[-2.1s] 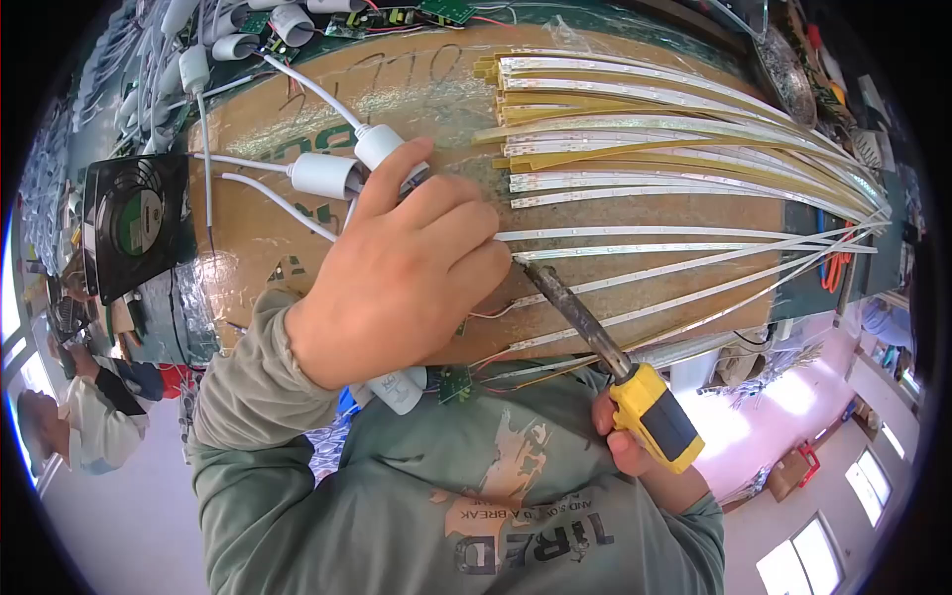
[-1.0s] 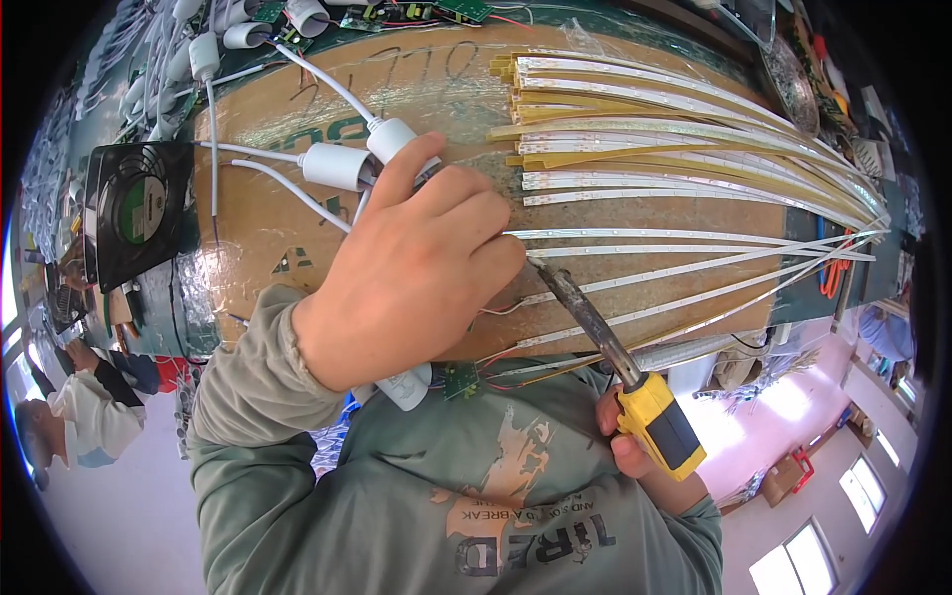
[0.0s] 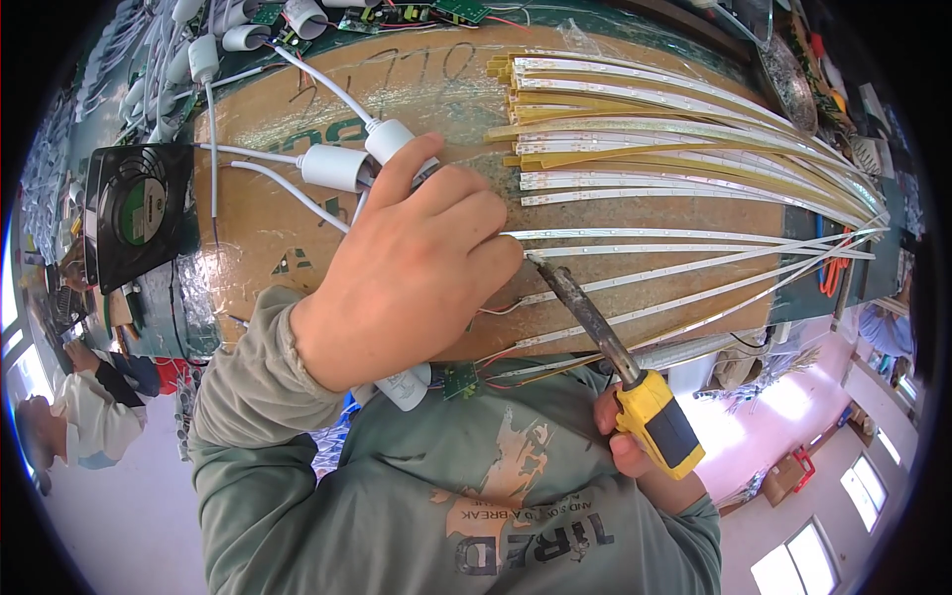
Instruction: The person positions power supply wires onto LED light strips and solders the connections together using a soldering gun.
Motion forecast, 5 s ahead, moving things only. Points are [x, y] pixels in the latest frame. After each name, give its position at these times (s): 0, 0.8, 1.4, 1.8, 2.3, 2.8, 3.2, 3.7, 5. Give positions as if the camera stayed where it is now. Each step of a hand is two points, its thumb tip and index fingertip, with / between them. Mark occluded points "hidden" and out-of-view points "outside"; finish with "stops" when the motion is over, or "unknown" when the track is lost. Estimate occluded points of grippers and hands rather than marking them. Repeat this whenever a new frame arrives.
yellow soldering gun: [647, 406] [888, 302] [782, 280] [749, 267] [750, 278] [657, 408] [647, 404] [654, 407] [680, 401]
power supply with white end cap and cable: [390, 143] [389, 146] [391, 146] [369, 162] [378, 161] [378, 158] [379, 160] [379, 161] hidden
left hand: [467, 274]/[491, 258] [471, 267]/[486, 260] [470, 268]/[496, 254] [449, 268]/[488, 238] [466, 290]/[499, 259] stops
right hand: [595, 436]/[602, 423] [841, 268]/[854, 233] [734, 339]/[723, 232] [692, 332]/[690, 228] [687, 367]/[683, 248] [606, 453]/[604, 417] [599, 441]/[608, 428] [607, 442]/[611, 425] [627, 441]/[627, 410]

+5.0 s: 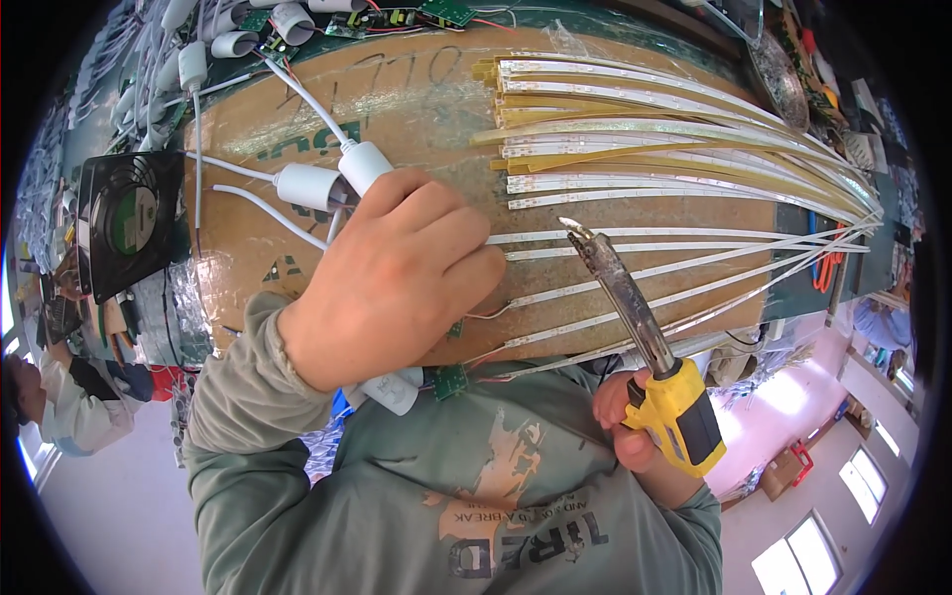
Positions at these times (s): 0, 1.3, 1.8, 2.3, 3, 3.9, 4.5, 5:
yellow soldering gun: [672, 402] [776, 287] [765, 268] [766, 288] [746, 283] [740, 282] [638, 401] [635, 396]
right hand: [619, 442]/[618, 411] [742, 353]/[724, 239] [723, 336]/[702, 229] [717, 360]/[699, 242] [682, 361]/[683, 233] [674, 359]/[677, 232] [589, 445]/[593, 430] [586, 441]/[594, 429]

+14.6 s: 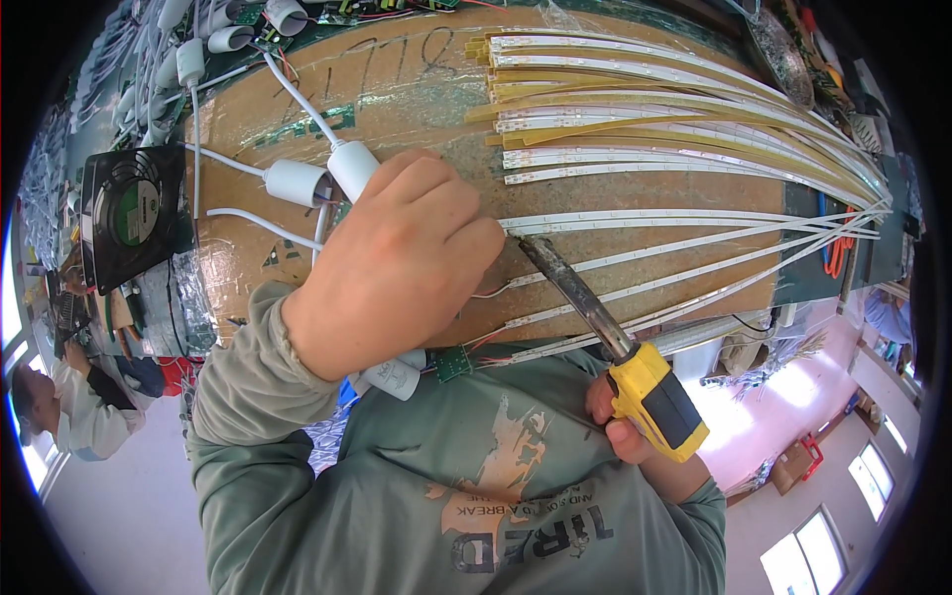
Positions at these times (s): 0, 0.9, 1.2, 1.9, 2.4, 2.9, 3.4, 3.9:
yellow soldering gun: [647, 387] [882, 245] [842, 179] [758, 277] [749, 263] [736, 269] [728, 267] [721, 275]
left hand: [452, 259]/[478, 242] [458, 257]/[472, 246] [464, 265]/[469, 249] [453, 261]/[478, 244] [452, 259]/[482, 242] [461, 247]/[479, 235] [465, 243]/[472, 231] [462, 237]/[469, 225]
right hand: [594, 424]/[602, 415] [842, 248]/[843, 195] [824, 217]/[835, 193] [707, 351]/[685, 240] [689, 334]/[667, 222] [668, 331]/[664, 222] [658, 328]/[656, 221] [648, 337]/[646, 230]

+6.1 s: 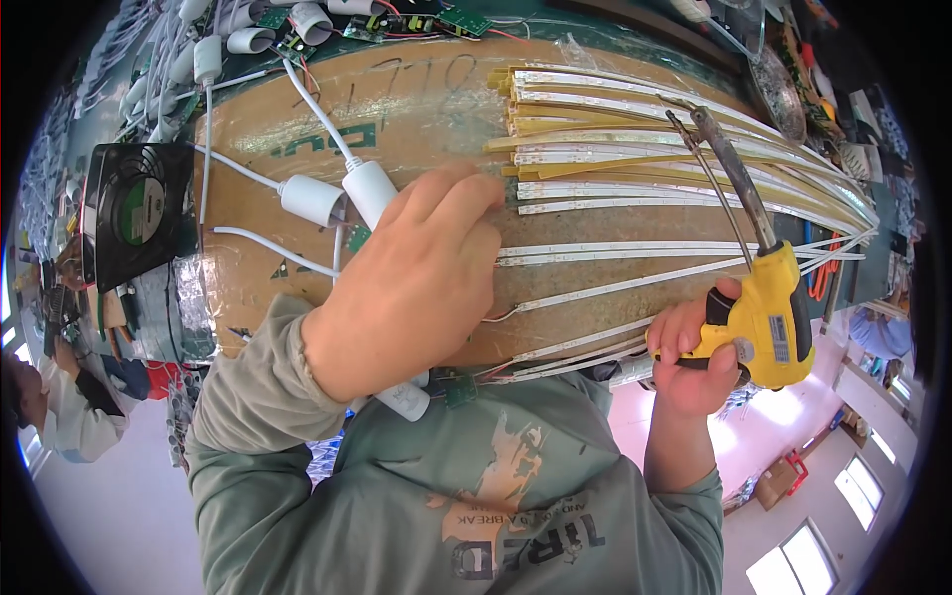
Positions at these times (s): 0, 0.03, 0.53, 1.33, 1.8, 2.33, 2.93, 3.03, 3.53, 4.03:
yellow soldering gun: [771, 300] [770, 298] [767, 295] [764, 303] [763, 301] [763, 300] [772, 334] [775, 334] [787, 325] [776, 327]
power supply with white end cap and cable: [370, 190] [370, 189] [369, 190] [365, 189] [358, 181] hidden hidden hidden [356, 240] [356, 240]
power supply with white end cap and cable: [311, 199] [311, 199] [311, 199] [311, 199] [311, 199] [282, 227] stops
white LED strip: [681, 253] [681, 252] [678, 251] [680, 253] [681, 254] [658, 280] [667, 277] stops
white LED strip: [681, 245] [681, 245] [678, 244] [680, 244] [682, 247] [658, 268] [667, 268] stops
left hand: [472, 262]/[478, 252] [472, 262]/[478, 252] [470, 263]/[479, 254] [476, 271]/[479, 247] [461, 279]/[478, 234] [425, 328]/[432, 271] [465, 234]/[478, 204] [487, 235]/[500, 204] [354, 12]/outside unknown
right hand: [733, 357]/[716, 268] [733, 357]/[715, 268] [728, 354]/[711, 267] [721, 360]/[711, 265] [719, 357]/[710, 263] [719, 353]/[709, 264] [723, 386]/[720, 281] [726, 395]/[722, 285] [752, 371]/[752, 282] [737, 370]/[741, 284]

